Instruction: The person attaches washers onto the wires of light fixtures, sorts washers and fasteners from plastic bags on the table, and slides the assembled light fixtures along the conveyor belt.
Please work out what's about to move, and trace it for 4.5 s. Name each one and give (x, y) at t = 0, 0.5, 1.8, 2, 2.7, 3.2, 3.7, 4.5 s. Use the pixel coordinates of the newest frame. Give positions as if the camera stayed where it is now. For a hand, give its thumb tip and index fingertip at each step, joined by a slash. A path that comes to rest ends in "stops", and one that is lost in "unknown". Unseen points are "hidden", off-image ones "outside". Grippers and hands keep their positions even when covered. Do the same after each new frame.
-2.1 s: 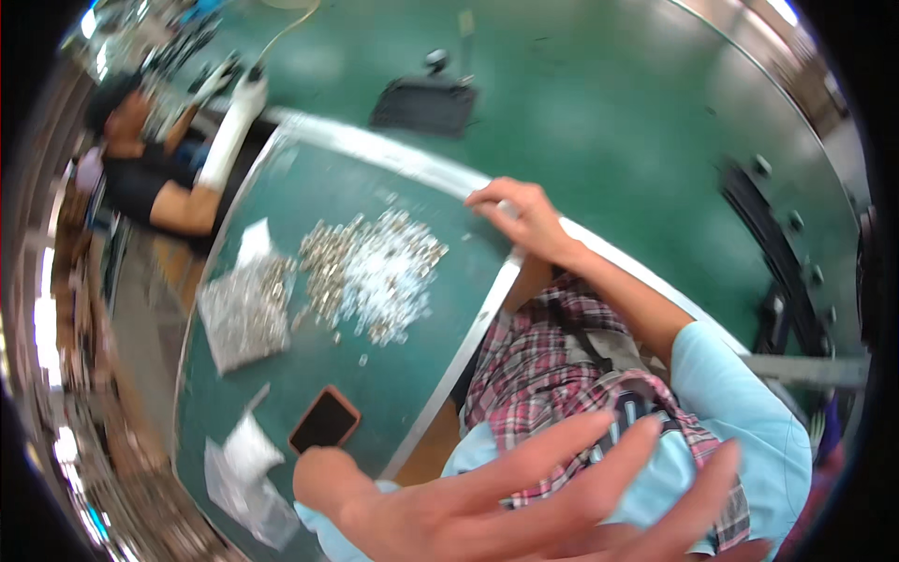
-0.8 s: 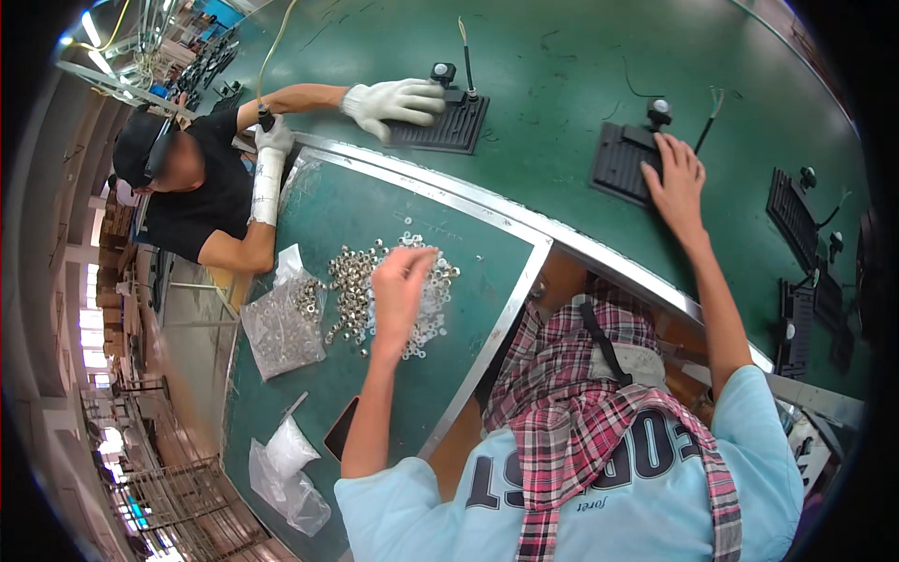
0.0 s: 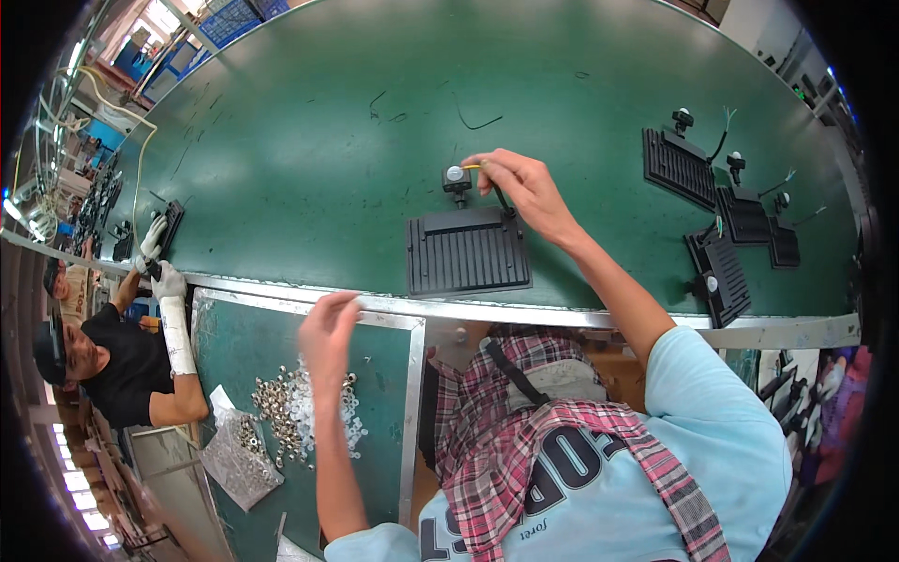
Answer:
black floodlight with sensor: (466, 253) (382, 313) (405, 306) (393, 299) (423, 276) (445, 264) (436, 275) (427, 272)
white plastic washer: (355, 298) (431, 220) (442, 227) hidden hidden hidden hidden hidden
metal gland nut: hidden hidden hidden hidden (315, 327) (415, 253) (444, 241) (508, 196)
left hand: (353, 306)/(351, 296) (425, 222)/(424, 215) (435, 260)/(427, 247) (353, 332)/(347, 324) (313, 326)/(313, 324) (405, 251)/(416, 245) (451, 248)/(437, 234) (227, 323)/(223, 323)
right hand: (489, 167)/(472, 166) (452, 217)/(456, 231) (447, 239)/(434, 220) (445, 233)/(442, 231) (444, 233)/(445, 241) (437, 248)/(441, 250) (444, 258)/(428, 231) (517, 200)/(512, 195)

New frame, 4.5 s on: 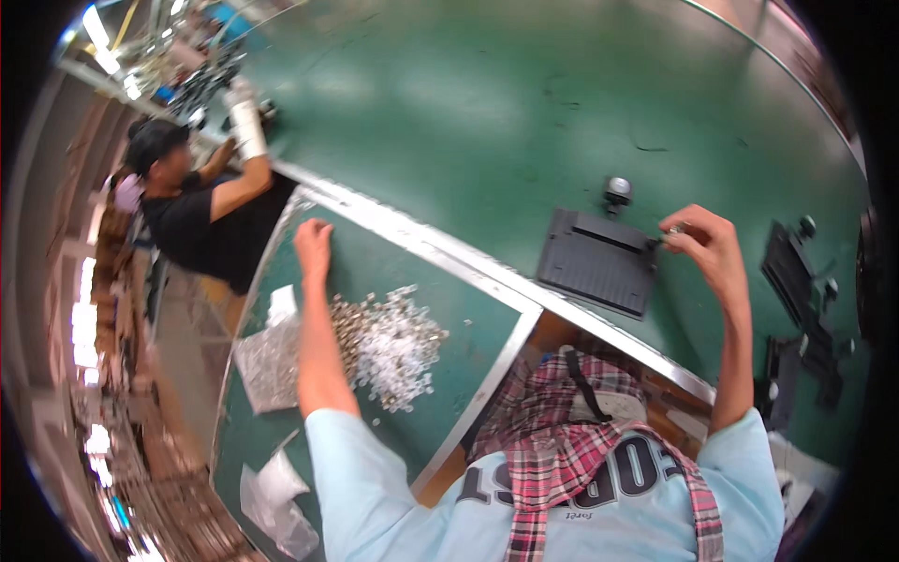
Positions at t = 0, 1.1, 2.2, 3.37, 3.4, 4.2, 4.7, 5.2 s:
black floodlight with sensor: (600, 263) (474, 184) stops
black floodlight with sensor: (789, 270) (762, 248) (666, 252) (624, 245) (624, 247) (631, 243) (638, 247) (639, 248)
metal gland nut: (674, 230) (507, 148) stops
metal gland nut: hidden hidden hidden hidden hidden (446, 290) (575, 225) (587, 231)
left hand: (328, 227)/(323, 225) (538, 185)/(539, 182) (608, 201)/(613, 198) (525, 269)/(524, 260) (488, 272)/(487, 264) (456, 295)/(452, 289) (582, 225)/(583, 221) (597, 230)/(598, 216)
right hand: (671, 236)/(668, 229) (727, 256)/(749, 243) (642, 221)/(630, 223) (648, 228)/(642, 226) (648, 228)/(643, 228) (639, 234)/(634, 236) (628, 245)/(622, 245) (628, 246)/(620, 243)

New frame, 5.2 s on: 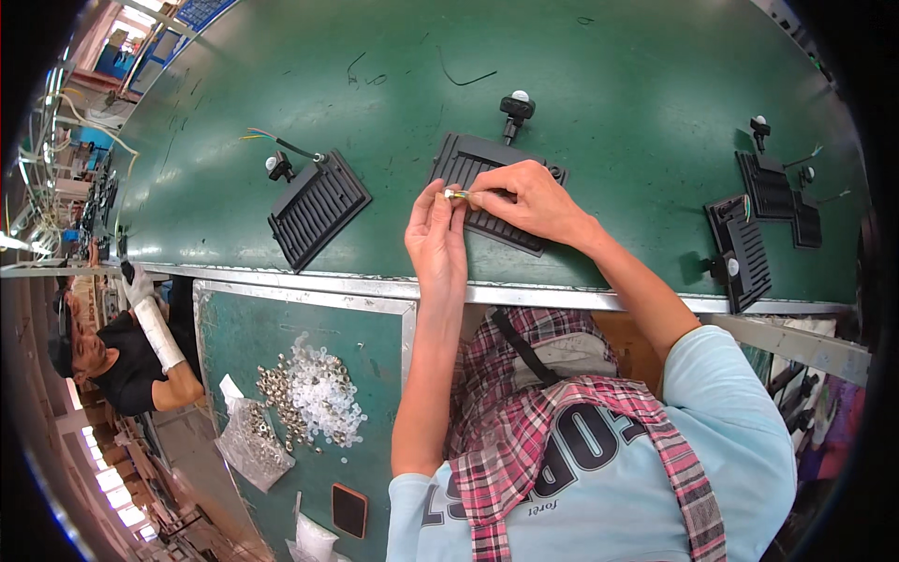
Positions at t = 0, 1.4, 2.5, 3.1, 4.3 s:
black floodlight with sensor: (496, 192) (484, 186) (357, 157) stops
black floodlight with sensor: (739, 253) (739, 253) (638, 217) (610, 203) (455, 229)
metal gland nut: (449, 194) (551, 168) (390, 120) stops
left hand: (439, 198)/(438, 181) (557, 212)/(535, 155) (508, 205)/(485, 169) (604, 259)/(585, 179) (316, 332)/(308, 324)
right hand: (477, 199)/(472, 198) (562, 163)/(567, 155) (637, 185)/(642, 159) (621, 156)/(633, 151) (480, 119)/(460, 126)

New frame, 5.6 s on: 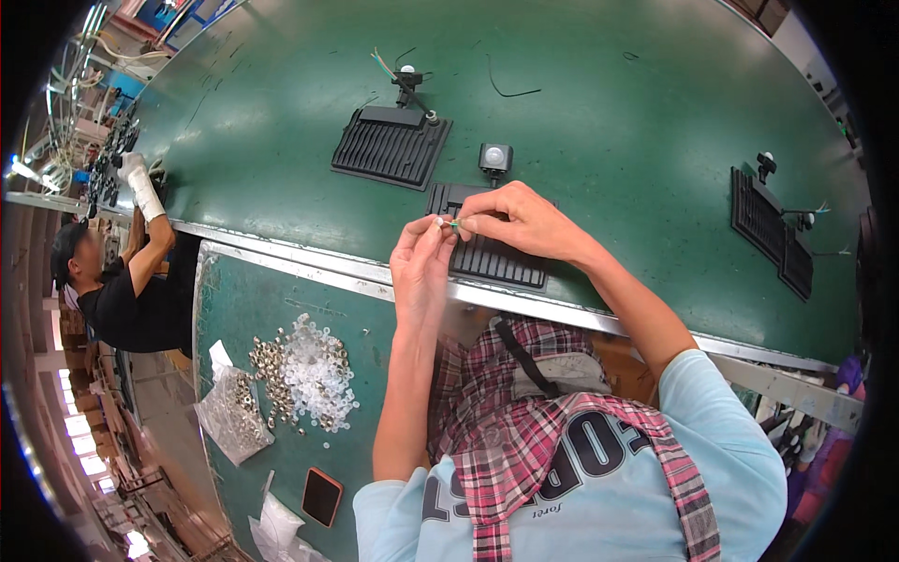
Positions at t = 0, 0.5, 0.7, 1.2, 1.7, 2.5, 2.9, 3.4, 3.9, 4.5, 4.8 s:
black floodlight with sensor: (489, 239) (489, 241) (489, 241) (471, 241) (474, 241) (488, 239) (492, 239) (484, 234) (494, 207) (333, 136) (289, 146)
white plastic washer: (441, 221) (454, 230) (459, 233) hidden hidden hidden hidden hidden hidden hidden hidden
metal gland nut: hidden hidden hidden hidden hidden (429, 206) (466, 204) (572, 167) (556, 183) hidden hidden
left hand: (429, 228)/(431, 216) (447, 237)/(446, 222) (455, 238)/(453, 225) (385, 264)/(378, 253) (286, 321)/(281, 322) (422, 210)/(430, 195) (463, 208)/(462, 193) (561, 276)/(536, 215) (558, 241)/(546, 190) (361, 142)/(356, 113) (312, 141)/(306, 119)
right hand: (469, 224)/(466, 232) (470, 235)/(471, 240) (471, 234)/(463, 230) (475, 215)/(477, 219) (481, 199)/(484, 214) (468, 212)/(467, 220) (477, 210)/(466, 203) (577, 162)/(567, 158) (567, 192)/(567, 180) (769, 209)/(785, 223) (771, 230)/(784, 252)

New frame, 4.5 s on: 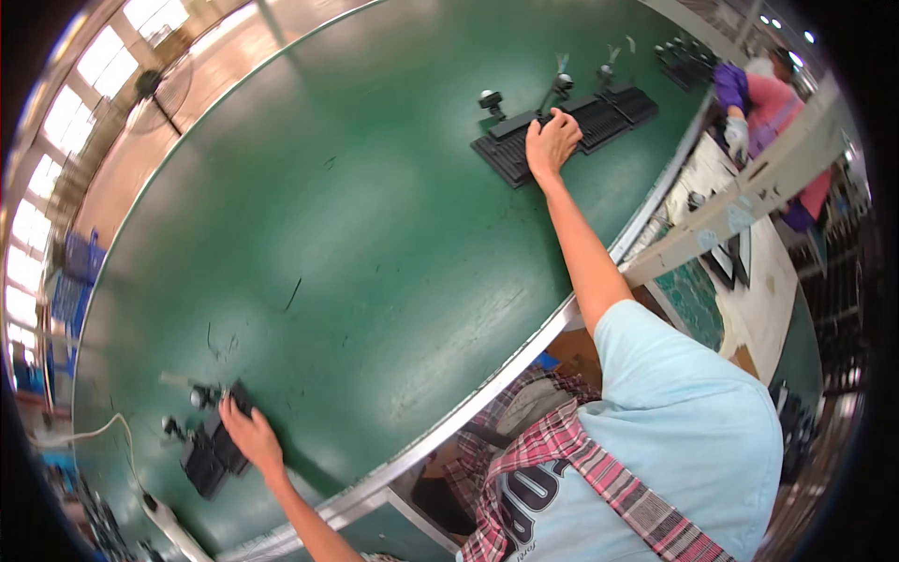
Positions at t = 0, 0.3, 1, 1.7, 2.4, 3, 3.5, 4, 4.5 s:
black floodlight with sensor: (233, 427) (218, 449) stops
black floodlight with sensor: (517, 150) (535, 152) (397, 351) (369, 400) (366, 413) (368, 401) (370, 399) stops
black floodlight with sensor: (593, 124) (602, 124) (470, 262) (451, 312) stops
white plastic washer: hidden hidden hidden hidden hidden (323, 477) (337, 416) (343, 413) (350, 405)
left hand: (252, 414)/(230, 399) (227, 434)/(209, 423) (397, 347)/(360, 328) (393, 410)/(371, 396) (342, 546)/(334, 544) (323, 483)/(314, 474) (334, 422)/(330, 409) (341, 421)/(337, 404) (350, 412)/(344, 398)
right hand: (531, 123)/(553, 113) (553, 127)/(579, 124) (442, 336)/(445, 291) (343, 326)/(347, 336) (335, 354)/(346, 364) (348, 381)/(362, 385) (355, 403)/(367, 403) (354, 406)/(364, 404) (357, 402)/(357, 399)

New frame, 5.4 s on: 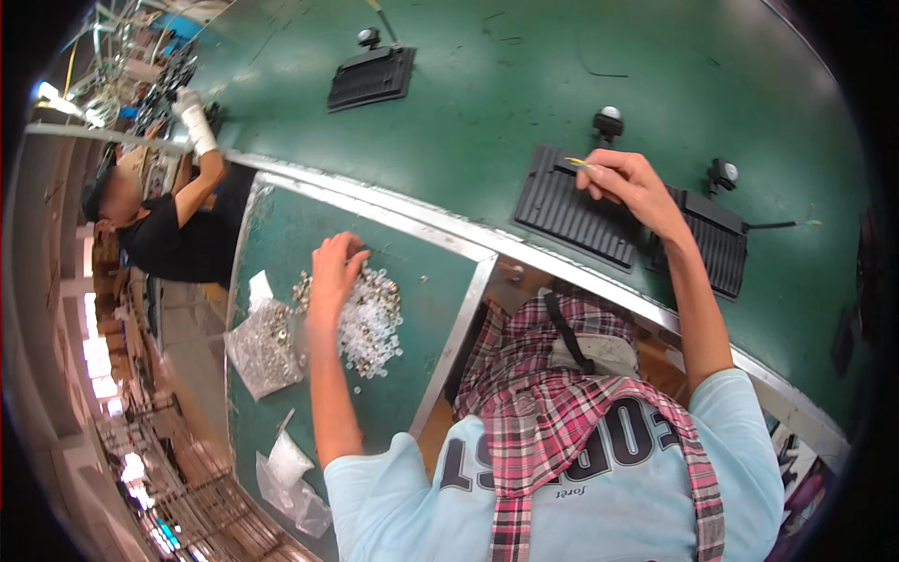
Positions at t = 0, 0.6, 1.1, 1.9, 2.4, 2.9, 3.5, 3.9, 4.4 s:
black floodlight with sensor: (580, 208) (592, 208) (595, 208) (585, 204) (558, 146) (418, 100) stops
black floodlight with sensor: (701, 242) (701, 242) (701, 242) (701, 242) (696, 241) (663, 231) (589, 206) (564, 207) (559, 208)
metal gland nut: hidden (530, 160) (569, 169) (667, 174) (621, 131) (455, 61) stops
left hand: (361, 253)/(354, 245) (509, 162)/(516, 153) (550, 170)/(558, 161) (623, 272)/(625, 207) (605, 198)/(605, 143) (471, 116)/(458, 82) (587, 163)/(589, 133) (608, 164)/(623, 176) (357, 248)/(355, 240)
right hand: (589, 169)/(584, 189) (580, 177)/(572, 193) (579, 177)/(573, 191) (668, 170)/(665, 162) (702, 205)/(704, 188) (695, 251)/(717, 234) (636, 137)/(615, 138) (611, 180)/(603, 193) (589, 175)/(599, 197)

